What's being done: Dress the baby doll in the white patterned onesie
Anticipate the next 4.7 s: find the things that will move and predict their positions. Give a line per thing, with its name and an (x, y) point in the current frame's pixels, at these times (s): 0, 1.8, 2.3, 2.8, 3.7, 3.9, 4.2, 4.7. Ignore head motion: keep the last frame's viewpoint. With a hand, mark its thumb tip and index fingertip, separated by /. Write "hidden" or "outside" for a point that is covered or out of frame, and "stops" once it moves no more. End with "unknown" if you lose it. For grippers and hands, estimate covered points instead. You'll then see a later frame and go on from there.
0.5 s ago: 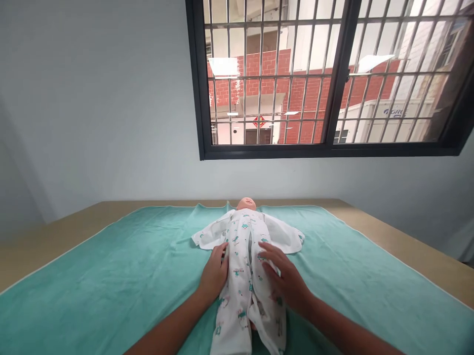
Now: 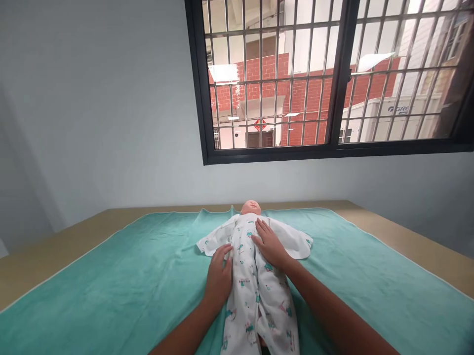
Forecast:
white patterned onesie: (253, 251) (250, 245) (248, 243) (248, 245) (250, 253) stops
left hand: (230, 257)/(235, 247) (241, 250)/(245, 245) unknown
right hand: (252, 236)/(253, 222) (256, 261)/(250, 247) (252, 261)/(246, 246) (252, 268)/(243, 251) (293, 282)/(286, 288) (297, 280)/(289, 285) (307, 249)/(305, 249) (305, 255)/(310, 257)

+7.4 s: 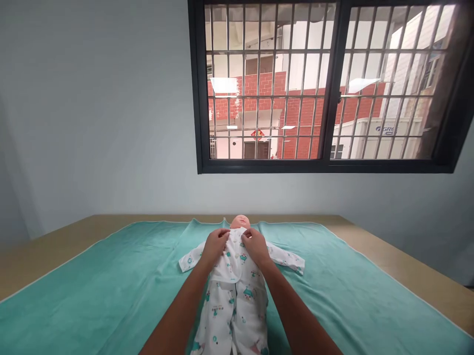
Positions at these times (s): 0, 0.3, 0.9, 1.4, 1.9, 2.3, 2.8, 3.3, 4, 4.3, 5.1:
left hand: (231, 233)/(233, 233) (238, 231)/(238, 234) (238, 227)/(239, 228) (239, 229)/(240, 230) (240, 228)/(241, 229) (242, 230)/(241, 231) (239, 232)/(241, 228) (234, 236)/(238, 233) (233, 244)/(239, 242) (233, 250)/(244, 237) (234, 252)/(243, 241)
right hand: (245, 239)/(244, 239) (240, 233)/(243, 236) (243, 227)/(241, 232) (241, 229)/(242, 233) (240, 230)/(240, 231) (243, 235)/(241, 231) (244, 233)/(243, 230) (239, 237)/(242, 237) (241, 255)/(244, 260) (240, 256)/(245, 262) (243, 258)/(248, 263)

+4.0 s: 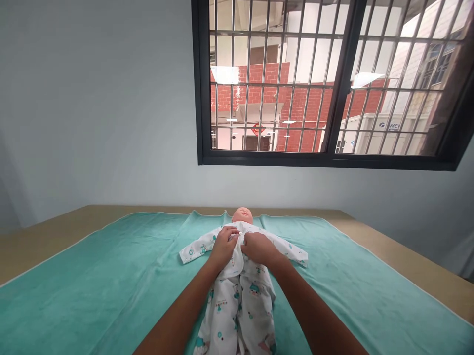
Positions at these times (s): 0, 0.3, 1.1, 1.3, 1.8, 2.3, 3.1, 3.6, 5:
right hand: (244, 245)/(248, 250) (243, 247)/(248, 252) (247, 248)/(252, 254) (244, 261)/(253, 261) (243, 272)/(246, 274) (252, 280)/(262, 281) (242, 238)/(244, 238) (245, 233)/(245, 236) (245, 238)/(244, 236)

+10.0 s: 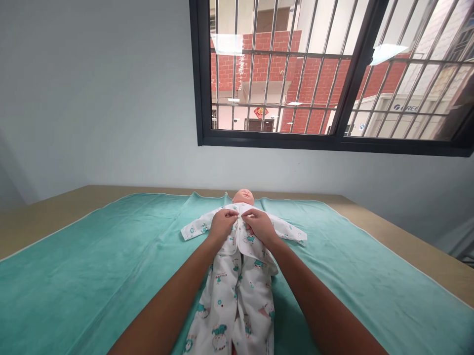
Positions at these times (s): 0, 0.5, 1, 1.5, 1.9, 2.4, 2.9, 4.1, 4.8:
left hand: (238, 217)/(239, 215) (235, 219)/(238, 217) (241, 230)/(239, 233) (241, 225)/(239, 230) (242, 228)/(241, 233) (241, 226)/(238, 234) (241, 229)/(241, 237) (241, 235)/(241, 233) (214, 255)/(217, 255)
right hand: (245, 218)/(242, 219) (246, 219)/(245, 220) (241, 237)/(244, 238) (244, 230)/(247, 236) (247, 228)/(249, 235) (246, 228)/(248, 237) (245, 232)/(246, 234) (243, 232)/(244, 233) (273, 265)/(267, 264)

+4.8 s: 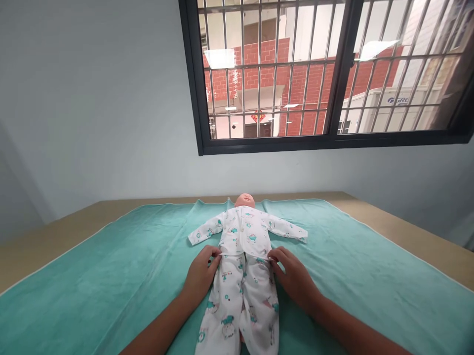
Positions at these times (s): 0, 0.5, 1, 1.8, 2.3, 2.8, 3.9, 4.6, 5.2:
left hand: (220, 255)/(222, 255) (213, 258)/(213, 264) (200, 229)/(193, 238) (190, 225)/(185, 221) (187, 232)/(188, 226) (189, 232)/(194, 225) (212, 244)/(212, 242) (230, 281)/(230, 285) (228, 274)/(230, 275)
right hand: (274, 261)/(269, 261) (280, 259)/(276, 260) (303, 228)/(310, 240) (307, 222)/(310, 225) (309, 225)/(311, 223) (306, 228)/(304, 221) (272, 263)/(278, 266) (248, 345)/(245, 336) outside/(242, 351)

